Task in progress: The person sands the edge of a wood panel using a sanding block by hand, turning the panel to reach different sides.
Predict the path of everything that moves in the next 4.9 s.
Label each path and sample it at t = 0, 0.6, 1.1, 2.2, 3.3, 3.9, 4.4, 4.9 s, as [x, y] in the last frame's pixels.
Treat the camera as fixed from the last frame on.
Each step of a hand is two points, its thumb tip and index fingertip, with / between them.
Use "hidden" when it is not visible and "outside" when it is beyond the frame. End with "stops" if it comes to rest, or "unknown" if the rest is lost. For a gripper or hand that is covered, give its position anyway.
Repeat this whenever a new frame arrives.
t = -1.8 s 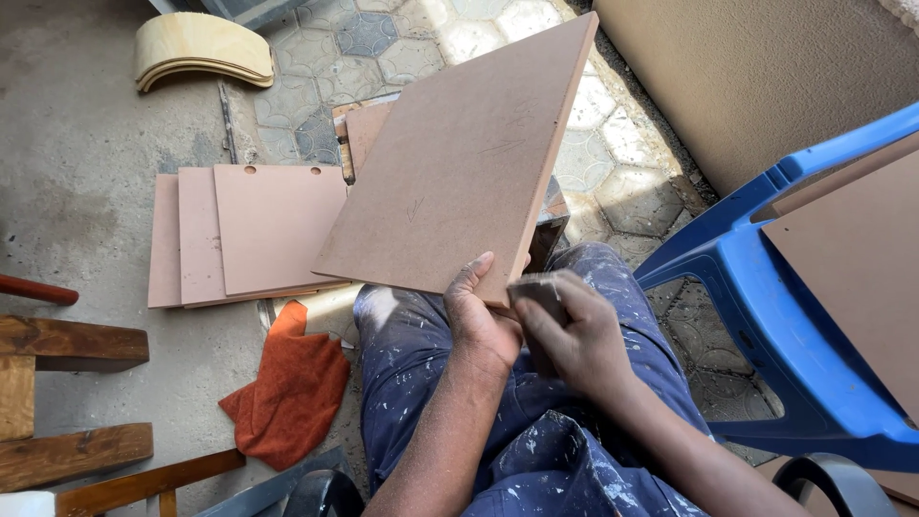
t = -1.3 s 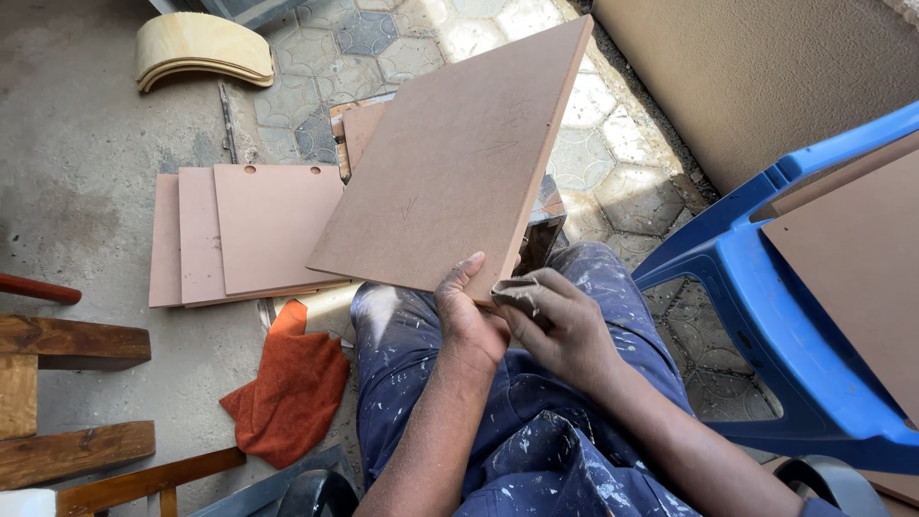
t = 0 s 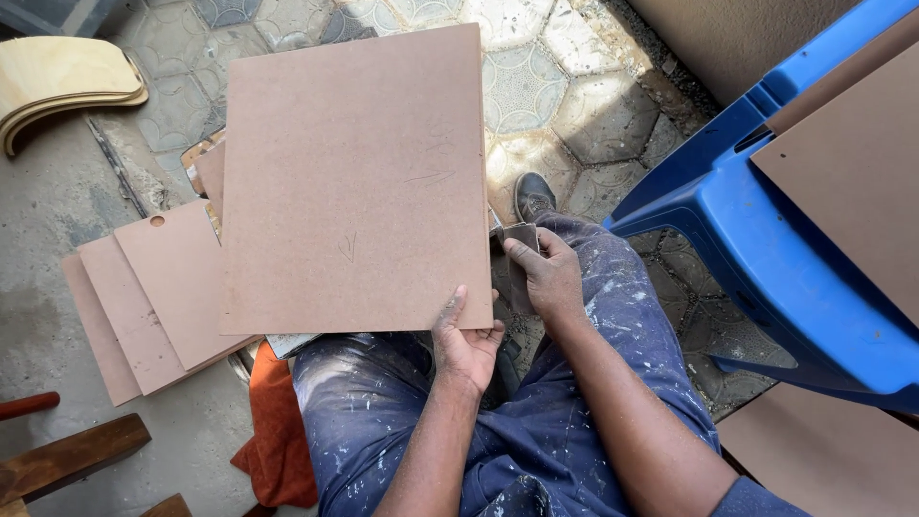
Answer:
large brown MDF panel: [356, 184] [363, 182] [380, 194] [376, 182] [375, 180] [373, 179] [377, 181] [380, 185]
dark sanding block: [518, 264] [531, 271] [550, 296] [524, 312] [519, 234] [518, 238] [520, 256] [516, 209]
left hand: [462, 287]/[469, 287] [458, 259]/[465, 295] [488, 224]/[472, 192] [509, 189]/[457, 137] [504, 164]/[451, 116] [503, 162]/[453, 118] [498, 160]/[453, 120] [494, 164]/[457, 124]
right hand: [508, 240]/[515, 242] [510, 240]/[519, 245] [523, 262]/[532, 266] [517, 286]/[522, 285] [503, 210]/[513, 218] [502, 215]/[511, 227] [507, 234]/[515, 244] [504, 181]/[513, 189]

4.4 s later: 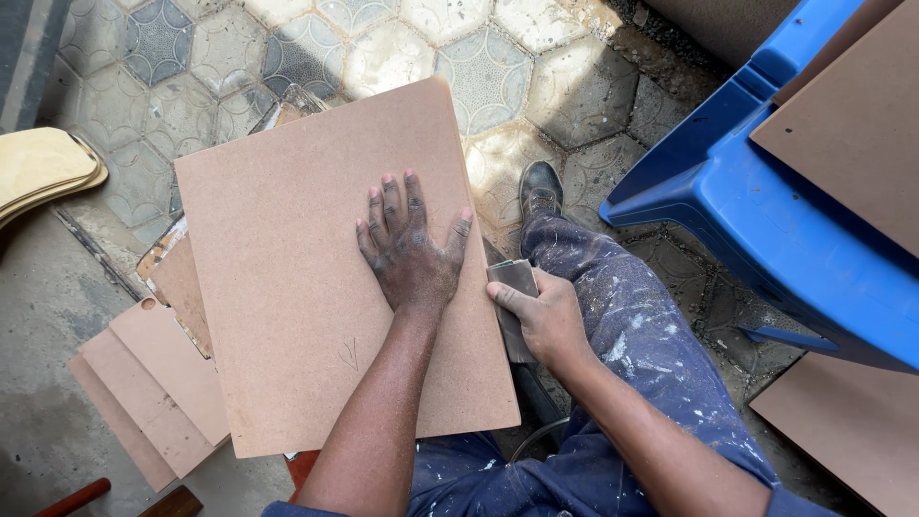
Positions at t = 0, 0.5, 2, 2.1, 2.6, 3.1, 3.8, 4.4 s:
dark sanding block: [514, 307] [501, 249] [507, 195] [508, 240] [508, 258] [510, 261] [513, 223] [504, 216]
left hand: [469, 212]/[410, 175] [465, 217]/[416, 180] [478, 121]/[458, 114] [477, 118]/[457, 113] [481, 120]/[457, 116] [484, 123]/[459, 116] [469, 120]/[460, 113] [470, 124]/[461, 110]
right hand: [495, 287]/[507, 293] [481, 223]/[494, 227] [488, 162]/[503, 182] [489, 209]/[502, 228] [489, 226]/[500, 246] [490, 234]/[503, 249] [495, 196]/[495, 202] [498, 200]/[496, 184]

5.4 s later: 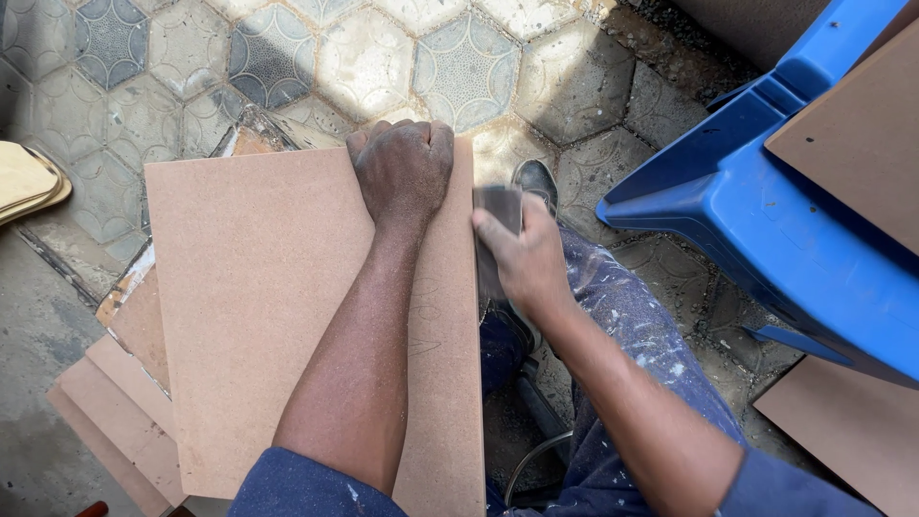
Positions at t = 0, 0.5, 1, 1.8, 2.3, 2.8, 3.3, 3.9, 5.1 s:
large brown MDF panel: [319, 327] [322, 326] [313, 321] [311, 313] [312, 317] [316, 331] [320, 324] [322, 322] [307, 287]
dark sanding block: [497, 237] [501, 288] [496, 311] [506, 191] [517, 190] [530, 253] [514, 275] [554, 329] [538, 326]
left hand: [434, 120]/[432, 153] [439, 129]/[441, 161] [451, 134]/[450, 165] [456, 134]/[450, 165] [461, 138]/[459, 171] [494, 235]/[458, 173] [425, 318]/[429, 278] [484, 322]/[444, 259] [461, 285]/[418, 241]
right hand: [478, 214]/[492, 210] [477, 256]/[492, 265] [474, 282]/[484, 287] [499, 168]/[502, 179] [502, 168]/[506, 180] [517, 227]/[530, 239] [498, 249]/[494, 201] [544, 309]/[539, 257] [520, 298]/[523, 279]

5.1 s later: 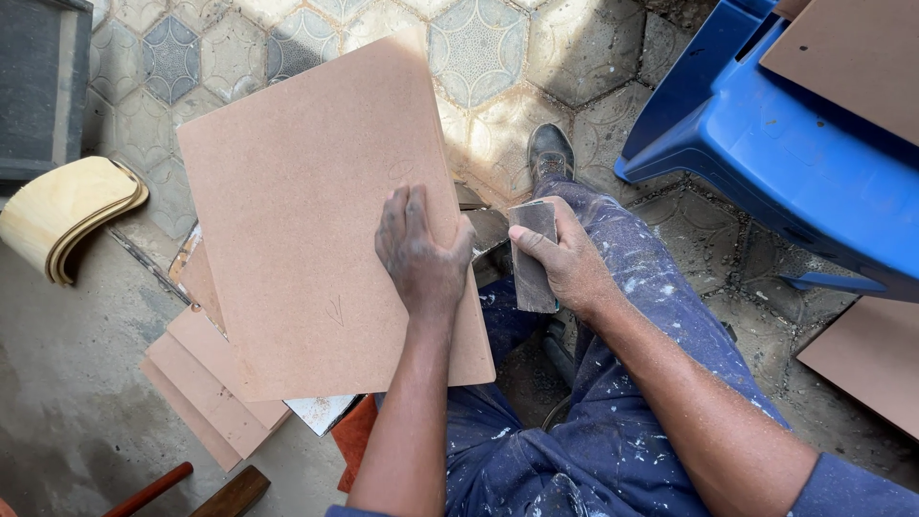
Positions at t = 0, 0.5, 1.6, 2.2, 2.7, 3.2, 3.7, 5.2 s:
large brown MDF panel: [327, 227] [328, 218] [326, 235] [326, 237] [325, 235] [326, 233] [318, 228] [321, 250]
dark sanding block: [534, 256] [482, 203] [476, 194] [477, 197] [519, 250] [523, 262] [505, 282] [531, 299]
left hand: [463, 223]/[421, 185] [444, 168]/[396, 134] [447, 169]/[400, 140] [442, 168]/[397, 140] [472, 230]/[424, 178] [467, 234]/[445, 197] [449, 201]/[406, 174] [488, 277]/[439, 238]
right hand: [515, 228]/[520, 215] [467, 177]/[478, 185] [464, 175]/[475, 167] [465, 186]/[476, 177] [499, 229]/[507, 231] [506, 240]/[513, 235] [488, 265]/[494, 255] [508, 281]/[520, 275]

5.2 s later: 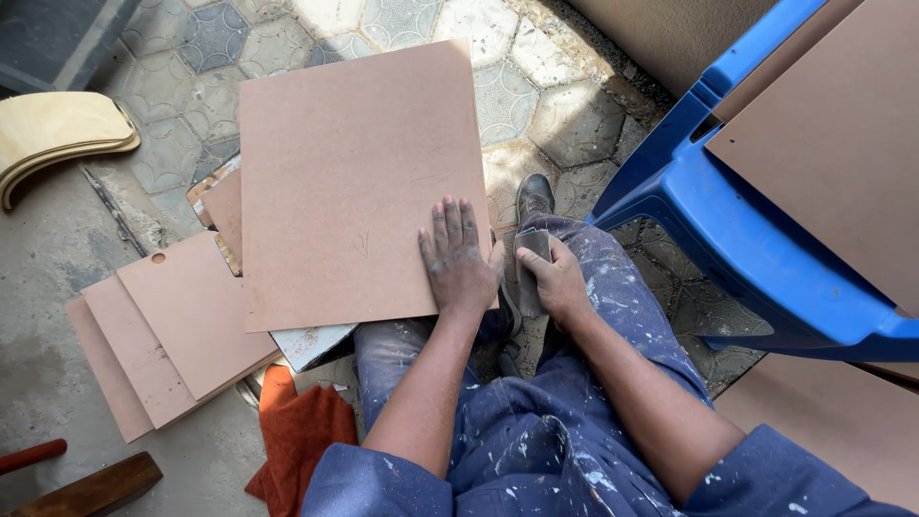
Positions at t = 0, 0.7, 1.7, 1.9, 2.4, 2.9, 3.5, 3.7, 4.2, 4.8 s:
large brown MDF panel: [365, 187] [366, 193] [366, 187] [367, 191] [366, 182] [367, 180] [353, 211] [350, 213] [352, 202] [352, 194]
dark sanding block: [533, 270] [524, 286] [524, 282] [540, 267] [503, 321] [485, 319] [528, 261] [508, 265] [502, 250] [465, 284]
left hand: [501, 242]/[466, 203] [496, 301]/[488, 253] [504, 306]/[486, 252] [505, 288]/[487, 261] [426, 282]/[429, 297] [399, 259]/[413, 261] [446, 255]/[462, 249] [430, 260]/[458, 256] [428, 262]/[467, 263] [384, 306]/[411, 290]
right hand: [519, 248]/[525, 251] [513, 266]/[519, 267] [511, 263]/[517, 266] [527, 248]/[535, 253] [509, 339]/[491, 322] [504, 359]/[473, 330] [536, 282]/[526, 268] [510, 279]/[504, 250] [504, 268]/[490, 230] [474, 297]/[444, 266]

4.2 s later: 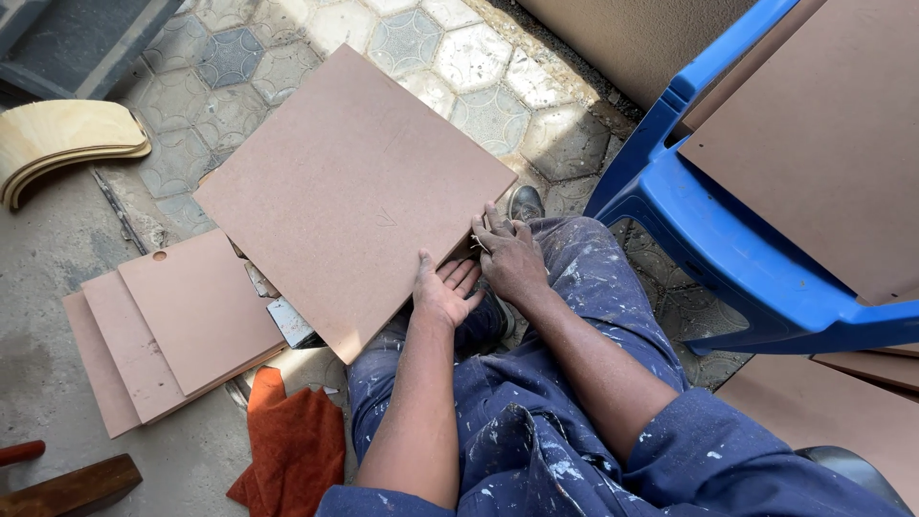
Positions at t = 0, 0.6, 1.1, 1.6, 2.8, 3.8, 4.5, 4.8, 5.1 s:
large brown MDF panel: [352, 191] [352, 185] [363, 177] [370, 173] [359, 187] [380, 165] [369, 172] [366, 174] [370, 167]
dark sanding block: [484, 240] [450, 271] [444, 254] [451, 264] [517, 245] [520, 255] [515, 262] [517, 254] [514, 211]
left hand: [417, 252]/[453, 259] [373, 293]/[400, 283] [438, 250]/[446, 256] [420, 272]/[414, 286] [469, 240]/[467, 246] [471, 186]/[452, 182] [480, 183]/[436, 160] stops
right hand: [485, 255]/[475, 222] [457, 282]/[431, 255] [440, 267]/[436, 239] [440, 276]/[431, 251] [505, 243]/[505, 247] [501, 247]/[508, 254] [511, 252]/[505, 270] [507, 242]/[505, 264] [504, 190]/[495, 201]

